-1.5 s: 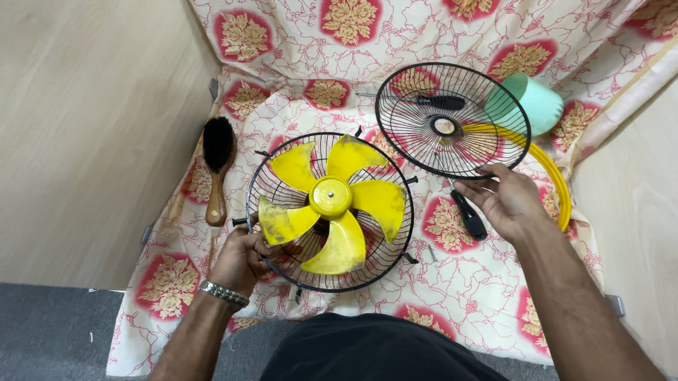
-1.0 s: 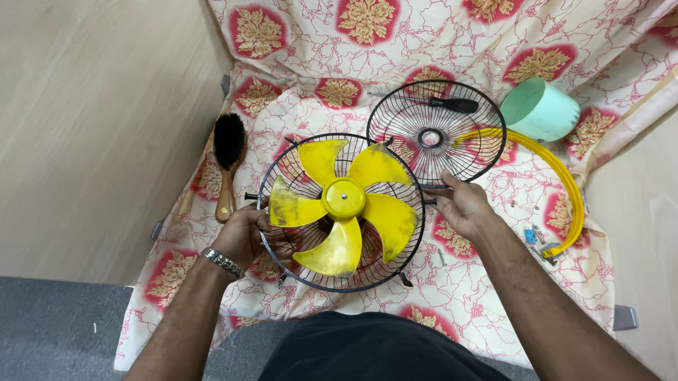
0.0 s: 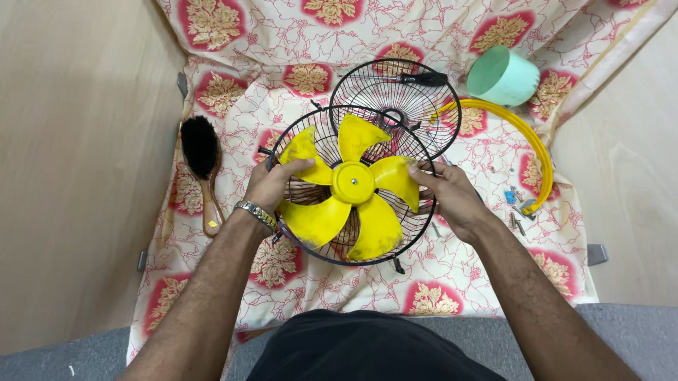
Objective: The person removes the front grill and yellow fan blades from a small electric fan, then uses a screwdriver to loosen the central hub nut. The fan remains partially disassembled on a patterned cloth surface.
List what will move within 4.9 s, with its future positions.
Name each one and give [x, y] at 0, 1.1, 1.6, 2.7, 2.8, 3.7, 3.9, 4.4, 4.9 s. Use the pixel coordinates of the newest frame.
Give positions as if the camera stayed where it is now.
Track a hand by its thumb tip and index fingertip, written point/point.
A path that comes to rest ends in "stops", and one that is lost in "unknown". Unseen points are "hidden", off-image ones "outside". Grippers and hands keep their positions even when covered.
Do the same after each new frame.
yellow fan blades: [353, 183] [340, 174] [337, 172] [335, 170] [337, 173] [342, 174] stops
fan motor with black rear grill: [351, 187] [344, 184] [345, 182] [340, 181] [340, 186] [342, 192] [340, 194] [340, 197] [344, 192]
left hand: [309, 163]/[308, 160] [345, 187]/[308, 157] [311, 165]/[271, 153] [270, 165]/[276, 156] [274, 180]/[273, 163] [276, 173]/[286, 163] [264, 166]/[291, 172] [273, 171]/[288, 167] [255, 155]/[255, 135]
right hand: [412, 169]/[405, 170] [460, 170]/[452, 167] [466, 177]/[460, 183] [336, 203]/[333, 149] [343, 208]/[332, 151] [342, 202]/[329, 157] [358, 199]/[327, 168] [365, 197]/[323, 174] [366, 194]/[325, 171]

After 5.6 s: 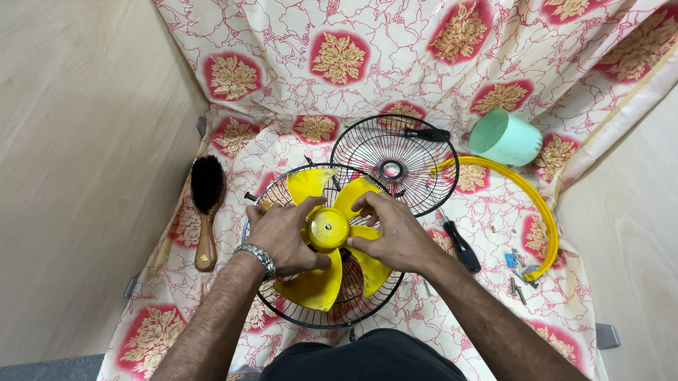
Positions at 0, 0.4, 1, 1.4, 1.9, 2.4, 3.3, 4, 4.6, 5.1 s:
left hand: [321, 268]/[319, 205] [326, 258]/[318, 210] [336, 246]/[315, 205] [336, 235]/[314, 203] [318, 213]/[309, 201] [323, 216]/[311, 202] [329, 217]/[317, 204] [245, 210]/[249, 194] [244, 208]/[288, 219] [241, 211]/[277, 217]
right hand: [348, 245]/[356, 212] [350, 248]/[364, 217] [365, 227]/[362, 225] [385, 210]/[362, 228] [372, 222]/[364, 219] [367, 220]/[361, 222] [371, 223]/[364, 224] [382, 189]/[380, 180] [302, 249]/[324, 202] [325, 260]/[305, 252]

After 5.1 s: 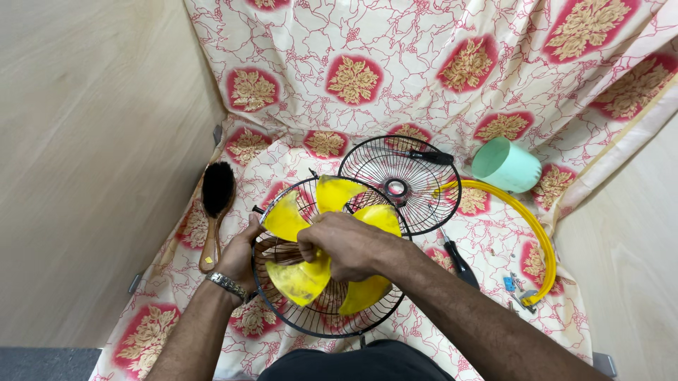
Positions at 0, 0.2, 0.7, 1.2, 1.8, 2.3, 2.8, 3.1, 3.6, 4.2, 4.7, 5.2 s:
left hand: [252, 214]/[285, 222] [251, 214]/[287, 226] [249, 217]/[279, 225] [249, 219]/[277, 226] [253, 219]/[282, 228] [253, 222]/[284, 230] [254, 219]/[290, 231] [254, 220]/[282, 229] [262, 217]/[301, 228] [266, 208]/[296, 231] [266, 208]/[299, 221] [272, 208]/[299, 231]
right hand: [331, 267]/[313, 257] [312, 273]/[306, 237] [331, 262]/[363, 261] [317, 251]/[329, 217] [315, 250]/[318, 193] [329, 251]/[322, 215] [342, 258]/[317, 227] [348, 259]/[322, 242] [315, 248]/[350, 210] [331, 252]/[333, 215] [341, 258]/[331, 222] [348, 266]/[326, 233]

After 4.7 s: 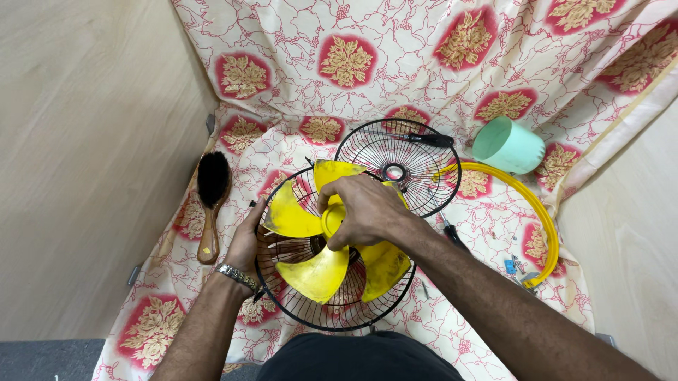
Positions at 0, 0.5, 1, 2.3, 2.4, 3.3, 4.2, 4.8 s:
yellow fan blades: [340, 223] [341, 226] [342, 223] [339, 226] [339, 227] [347, 228] [343, 228] [347, 238]
left hand: [262, 200]/[297, 213] [268, 200]/[297, 223] [268, 201]/[296, 221] [264, 202]/[296, 219] [266, 201]/[299, 228] [268, 198]/[293, 223] [325, 230]/[324, 190] [344, 275]/[353, 180]
right hand: [339, 250]/[328, 213] [346, 257]/[323, 225] [323, 247]/[353, 186] [326, 240]/[358, 204] [318, 242]/[356, 209] [359, 260]/[350, 216] [360, 250]/[332, 230] [366, 237]/[358, 200]

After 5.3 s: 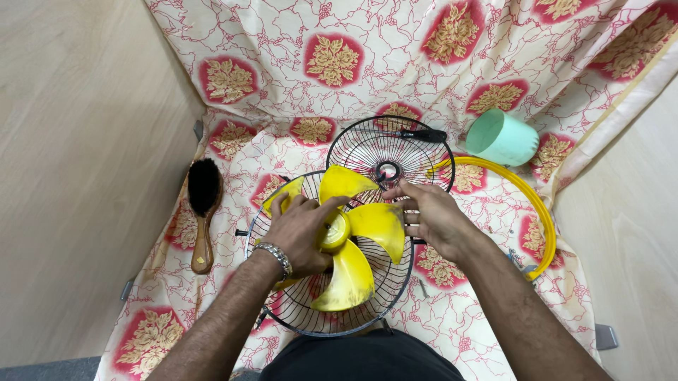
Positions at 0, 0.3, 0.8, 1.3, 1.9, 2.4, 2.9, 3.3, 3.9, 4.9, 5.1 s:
yellow fan blades: [332, 230] [322, 222] [318, 217] [323, 213] [320, 212] [322, 218] [323, 212] [320, 210] [326, 211] [340, 208] [345, 164]
fan motor with black rear grill: [329, 254] [321, 248] [319, 242] [324, 239] [322, 237] [315, 238] [319, 235] [323, 236] [330, 234] [344, 233] [337, 230]
left hand: [329, 262]/[347, 198] [321, 257]/[333, 202] [321, 250]/[330, 198] [323, 247]/[332, 196] [317, 245]/[331, 192] [321, 250]/[330, 197] [340, 231]/[314, 196] [345, 224]/[307, 196] [288, 214]/[237, 184] [291, 215]/[288, 216] [290, 223]/[278, 224]
right hand: [405, 183]/[386, 200] [397, 204]/[377, 208] [380, 231]/[375, 209] [374, 241]/[391, 212] [340, 284]/[338, 253] [354, 287]/[339, 234] [335, 272]/[336, 239] [358, 276]/[365, 267] [381, 219]/[401, 203] [340, 235]/[336, 187] [352, 196]/[331, 145]

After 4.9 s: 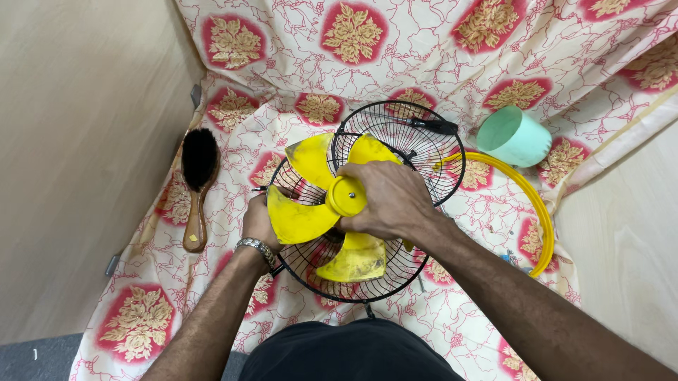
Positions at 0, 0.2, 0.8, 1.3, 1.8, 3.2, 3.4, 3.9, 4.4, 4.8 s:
yellow fan blades: [347, 197] [361, 151] [374, 163] [424, 133] [421, 141] [397, 160] stops
fan motor with black rear grill: [345, 222] [339, 218] [338, 216] [340, 215] [325, 220] [327, 223] [323, 222] [327, 217] [327, 217] [328, 210]
black-handled screwdriver: [458, 241] [458, 241] [458, 241] [458, 241] [458, 241] [458, 241] [453, 238] [485, 213] [488, 234] [490, 236]
left hand: [293, 200]/[290, 201] [292, 208]/[279, 208] [298, 213]/[286, 203] [286, 216]/[288, 214] [264, 219]/[269, 214] [262, 217]/[241, 203] [277, 220]/[238, 177] [338, 232]/[331, 200] [333, 203]/[330, 195] [336, 195]/[324, 187]
right hand: [346, 224]/[344, 174] [365, 186]/[348, 130] [371, 197]/[360, 141] [411, 127]/[428, 137] [403, 152]/[433, 139] [452, 196]/[457, 195] [446, 253]/[468, 240] [478, 216]/[480, 216] [495, 201]/[486, 216] [494, 205]/[485, 222]

